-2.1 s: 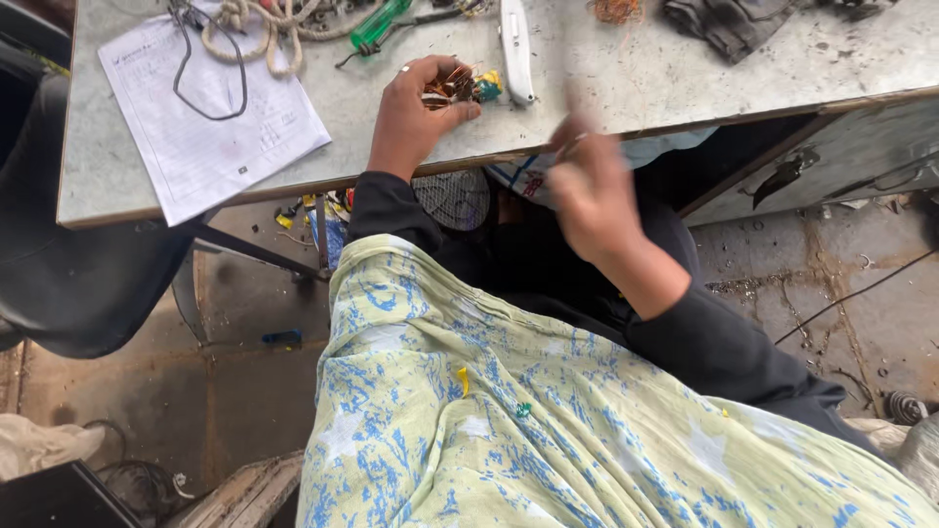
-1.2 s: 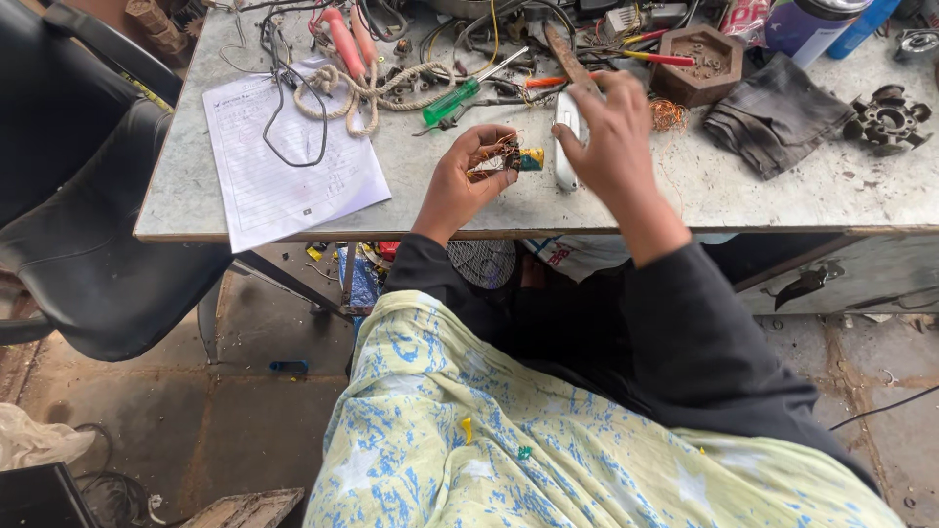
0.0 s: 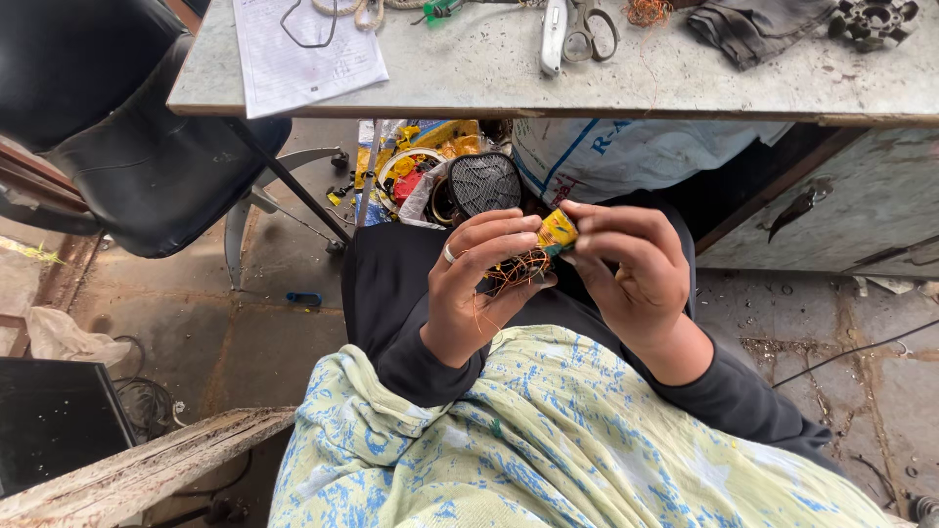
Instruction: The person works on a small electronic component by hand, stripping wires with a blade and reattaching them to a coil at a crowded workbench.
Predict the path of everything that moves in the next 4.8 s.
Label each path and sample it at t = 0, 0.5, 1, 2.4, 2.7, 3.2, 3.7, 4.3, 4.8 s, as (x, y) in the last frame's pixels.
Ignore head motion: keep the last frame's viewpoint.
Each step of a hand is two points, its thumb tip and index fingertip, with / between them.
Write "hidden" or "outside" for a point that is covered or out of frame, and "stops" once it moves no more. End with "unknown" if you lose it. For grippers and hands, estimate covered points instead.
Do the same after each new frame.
small yellow-taped coil with copper wires: (538, 246) (513, 247) (579, 267) (543, 251) (576, 259) (568, 273) (576, 283) (564, 263) (573, 285)
left hand: (548, 280)/(533, 238) (507, 283)/(484, 223) (581, 305)/(564, 223) (543, 269)/(536, 216) (558, 258)/(573, 222) (551, 266)/(572, 235) (557, 287)/(578, 248) (574, 303)/(554, 237) (573, 330)/(561, 287)
right hand: (564, 245)/(577, 237) (568, 284)/(576, 281) (620, 267)/(622, 233) (564, 266)/(566, 235) (601, 258)/(612, 231) (599, 264)/(596, 246) (612, 254)/(612, 246) (579, 283)/(597, 262) (584, 301)/(604, 288)

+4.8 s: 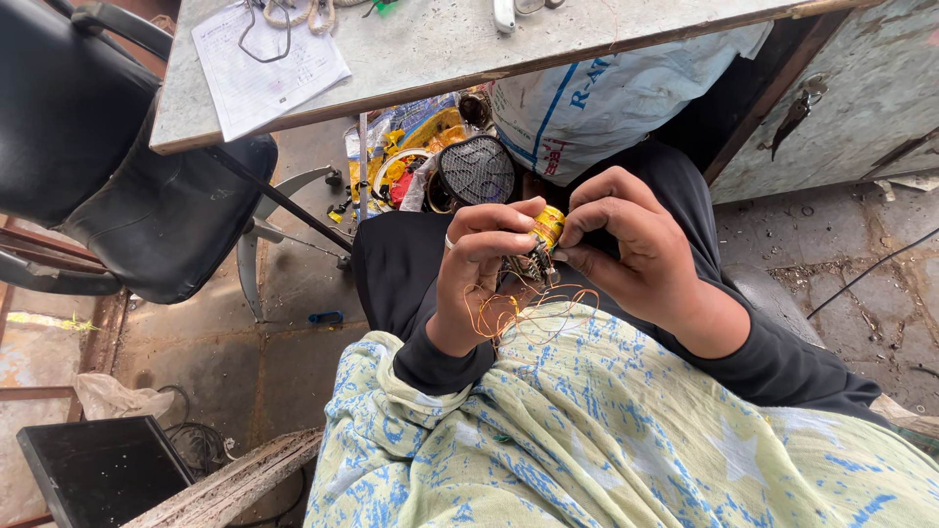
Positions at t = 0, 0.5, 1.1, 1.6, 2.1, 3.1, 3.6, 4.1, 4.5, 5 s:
small yellow-taped coil with copper wires: (540, 242) (544, 234) (505, 224) (504, 229) (493, 219) (462, 158) (467, 213) (474, 221) (474, 219) (478, 209)
left hand: (548, 285)/(526, 245) (559, 276)/(524, 243) (531, 266)/(474, 226) (525, 269)/(480, 222) (497, 235)/(462, 187) (450, 168)/(464, 142) (451, 222)/(464, 188) (456, 214)/(473, 186) (449, 204)/(462, 184) (460, 211)/(456, 194)
right hand: (557, 257)/(571, 239) (560, 251)/(573, 230) (527, 246)/(537, 226) (530, 247)/(538, 221) (526, 241)/(527, 217) (517, 225)/(516, 201) (503, 255)/(496, 223) (498, 254)/(502, 215) (479, 263)/(483, 220) (486, 253)/(488, 204)

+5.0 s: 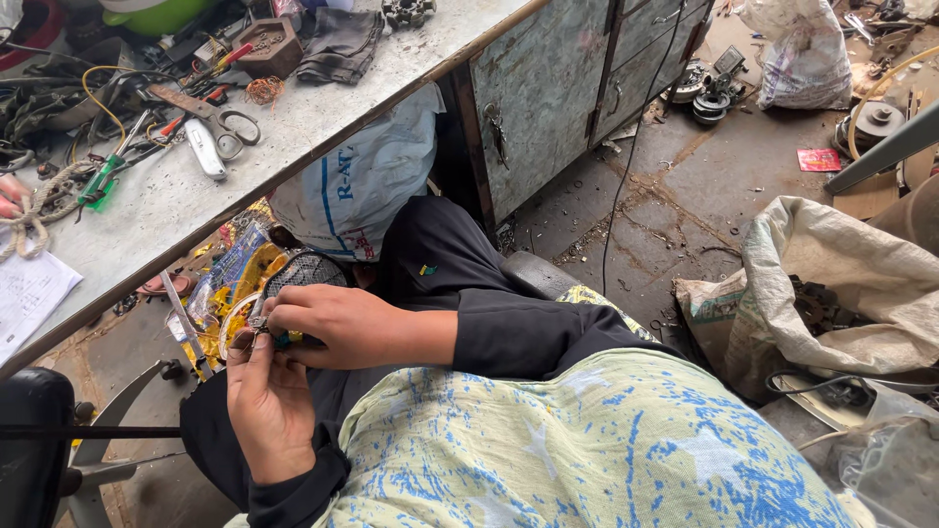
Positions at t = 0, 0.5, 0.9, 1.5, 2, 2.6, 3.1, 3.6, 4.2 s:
small yellow-taped coil with copper wires: (271, 331) (270, 332) (271, 333) (278, 328) (290, 325) (292, 329) (302, 339) (286, 345) (296, 344)
left hand: (259, 341)/(248, 329) (260, 342)/(249, 327) (260, 346)/(247, 326) (267, 340)/(254, 312) (303, 338)/(274, 309) (317, 358)/(272, 344) (329, 371)/(270, 353) (274, 381)/(251, 344) (326, 377)/(260, 357)
right hand: (296, 363)/(271, 324) (296, 356)/(271, 323) (297, 353)/(270, 323) (299, 348)/(272, 318) (316, 325)/(297, 306) (321, 326)/(310, 318) (328, 337)/(322, 327) (322, 338)/(312, 313) (324, 327)/(320, 324)

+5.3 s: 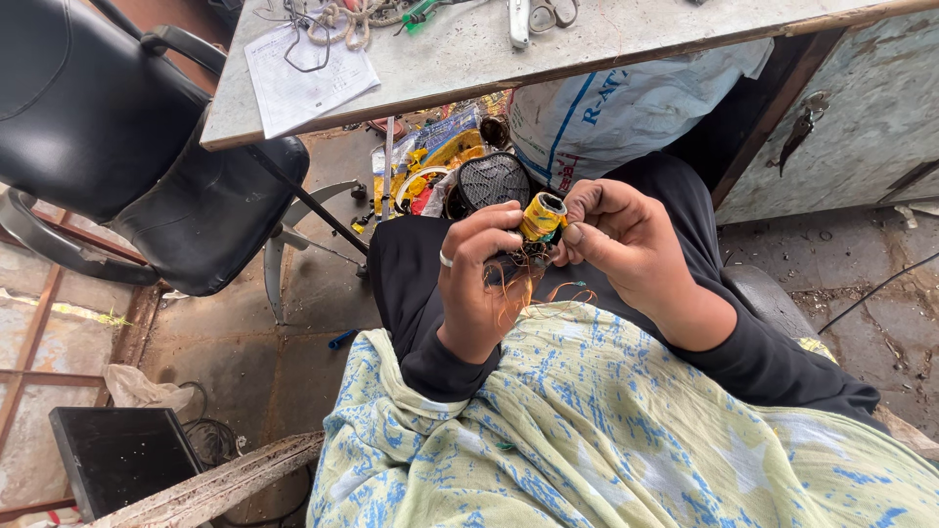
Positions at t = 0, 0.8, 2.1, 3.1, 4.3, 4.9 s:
small yellow-taped coil with copper wires: (540, 227) (534, 231) (497, 246) (461, 243) (460, 240) (476, 240)
left hand: (551, 262)/(512, 236) (527, 250)/(519, 210) (495, 240)/(499, 210) (447, 240)/(448, 206) (466, 248)/(454, 209) (486, 255)/(471, 212)
right hand: (571, 230)/(573, 224) (557, 220)/(560, 212) (530, 268)/(525, 246) (496, 269)/(486, 251) (488, 264)/(488, 236) (497, 244)/(491, 216)

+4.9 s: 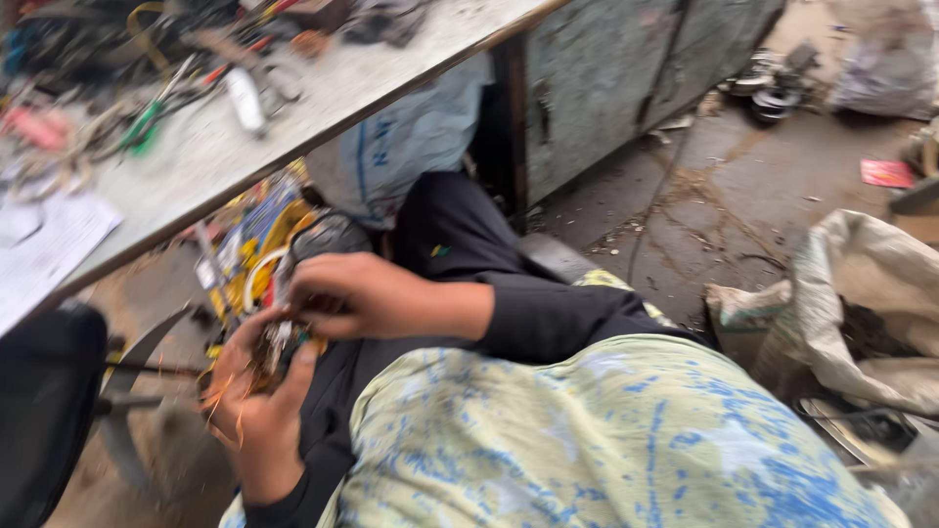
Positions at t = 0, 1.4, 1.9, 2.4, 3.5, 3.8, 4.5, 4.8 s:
small yellow-taped coil with copper wires: (289, 337) (312, 310) (330, 306) (323, 321) (319, 324) (313, 325) (295, 320) (292, 316)
left hand: (306, 347)/(273, 312) (303, 335)/(283, 285) (326, 349)/(274, 289) (352, 324)/(323, 295) (346, 316)/(310, 299) (340, 315)/(302, 300) (327, 314)/(289, 293) (332, 315)/(278, 283)
right hand: (314, 331)/(294, 308) (334, 329)/(314, 284) (354, 305)/(316, 283) (339, 298)/(330, 286) (333, 313)/(320, 303) (331, 323)/(318, 309) (319, 324)/(302, 302) (314, 311)/(303, 298)

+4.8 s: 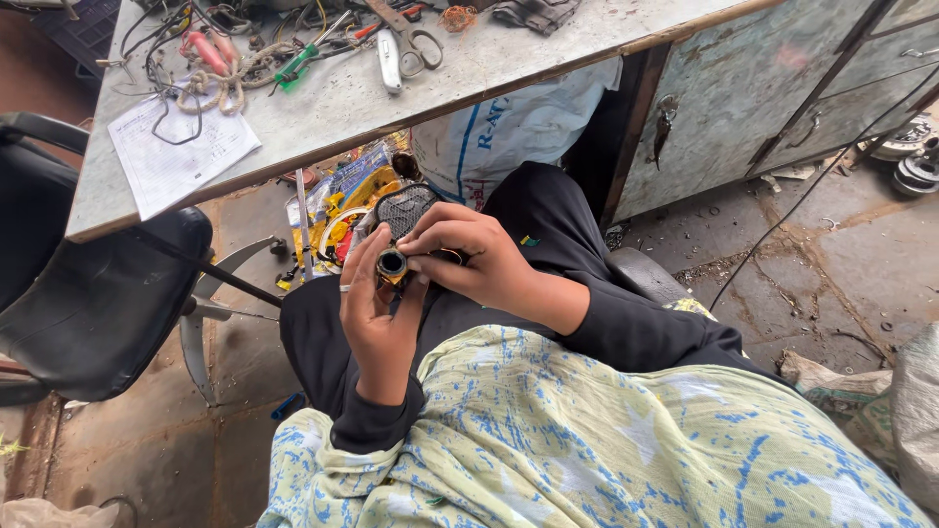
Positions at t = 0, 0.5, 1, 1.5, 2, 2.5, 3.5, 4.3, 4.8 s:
small yellow-taped coil with copper wires: (392, 265) (421, 267) (430, 257) (411, 258) (425, 270) (405, 266) (402, 257) (395, 252) (421, 260)
left hand: (424, 274)/(387, 233) (429, 275)/(411, 238) (437, 278)/(411, 237) (417, 276)/(404, 244) (430, 288)/(416, 250) (415, 279)/(394, 236) (405, 275)/(390, 235) (397, 268)/(377, 236) (410, 271)/(414, 240)
right hand: (413, 266)/(407, 251) (444, 260)/(437, 248) (454, 241)/(454, 233) (436, 249)/(428, 241) (449, 217)/(441, 212) (433, 277)/(415, 256) (417, 267)/(417, 253) (414, 271)/(398, 231) (445, 251)/(432, 234)

